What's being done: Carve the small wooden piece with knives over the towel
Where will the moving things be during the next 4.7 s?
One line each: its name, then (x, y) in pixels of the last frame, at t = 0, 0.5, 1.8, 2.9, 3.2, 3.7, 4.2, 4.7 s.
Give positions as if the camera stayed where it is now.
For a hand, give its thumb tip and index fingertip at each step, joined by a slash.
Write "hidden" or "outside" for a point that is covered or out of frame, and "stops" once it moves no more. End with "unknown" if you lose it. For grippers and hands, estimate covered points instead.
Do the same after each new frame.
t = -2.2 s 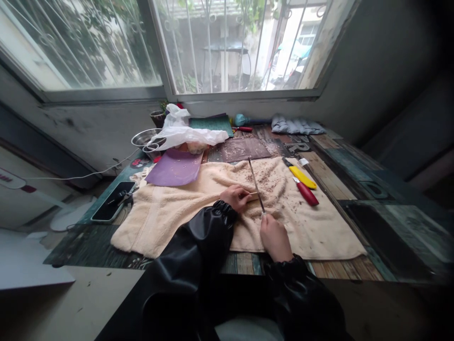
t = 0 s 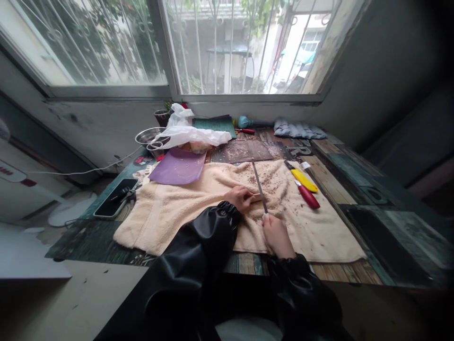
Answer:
right hand: (267, 218)/(263, 228) (268, 224)/(264, 232) (268, 224)/(264, 231) (270, 225)/(266, 233) (270, 226)/(267, 235) (270, 219)/(266, 229) (271, 217)/(268, 226) (274, 226)/(272, 237)

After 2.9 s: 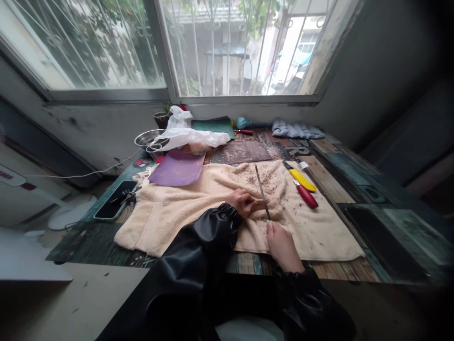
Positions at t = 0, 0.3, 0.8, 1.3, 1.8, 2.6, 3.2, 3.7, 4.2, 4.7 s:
right hand: (269, 225)/(266, 233) (269, 226)/(267, 235) (269, 219)/(265, 229) (270, 217)/(267, 226) (273, 226)/(271, 237) (266, 212)/(263, 221) (266, 215)/(263, 226) (266, 219)/(262, 228) (266, 219)/(262, 228) (269, 217)/(268, 228)

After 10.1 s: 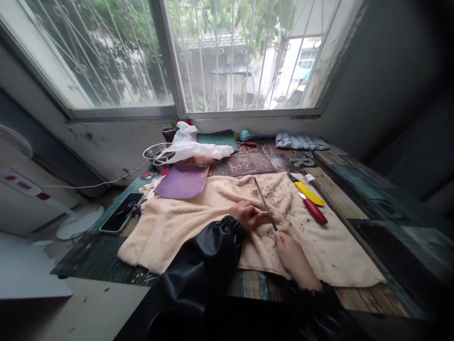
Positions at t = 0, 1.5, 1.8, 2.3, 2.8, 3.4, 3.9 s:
long metal file with wrapped handle: (267, 208) (275, 196) (282, 197) (281, 190) (279, 201) (255, 181) (263, 181)
small wooden piece: (260, 215) (257, 211) (256, 209) (252, 209) (258, 216) (253, 203) (262, 210)
left hand: (261, 215)/(257, 216) (259, 210)/(262, 214) (259, 210)/(262, 213) (258, 212)/(261, 213) (261, 221)/(265, 223) (255, 207)/(260, 212) (258, 210)/(266, 206)
right hand: (275, 233)/(272, 243) (281, 232)/(277, 236) (284, 232)/(279, 236) (276, 219)/(272, 217) (268, 216)/(264, 211) (252, 224)/(257, 209) (254, 223)/(257, 204)

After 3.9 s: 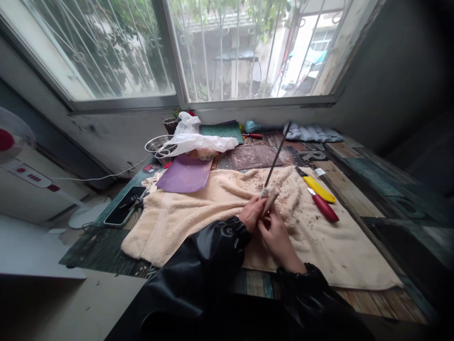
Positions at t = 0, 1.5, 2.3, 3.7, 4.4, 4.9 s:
long metal file with wrapped handle: (270, 174) (226, 138) (254, 203) hidden (261, 200) (258, 204)
small wooden piece: (268, 206) (271, 218) (269, 219) (268, 219) stops
left hand: (264, 206)/(272, 201) (224, 179)/(226, 177) (240, 226)/(238, 233) unknown
right hand: (259, 219)/(263, 200) (272, 223)/(272, 220) (271, 223)/(269, 219) (270, 223)/(266, 220) stops

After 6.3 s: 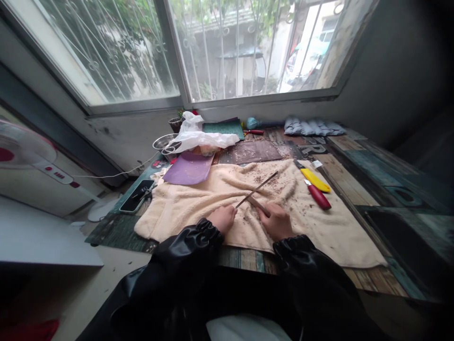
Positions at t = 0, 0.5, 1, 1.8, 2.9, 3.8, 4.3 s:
long metal file with wrapped handle: (253, 191) (253, 192) (248, 185) (255, 190) (246, 179) (255, 190) (255, 191)

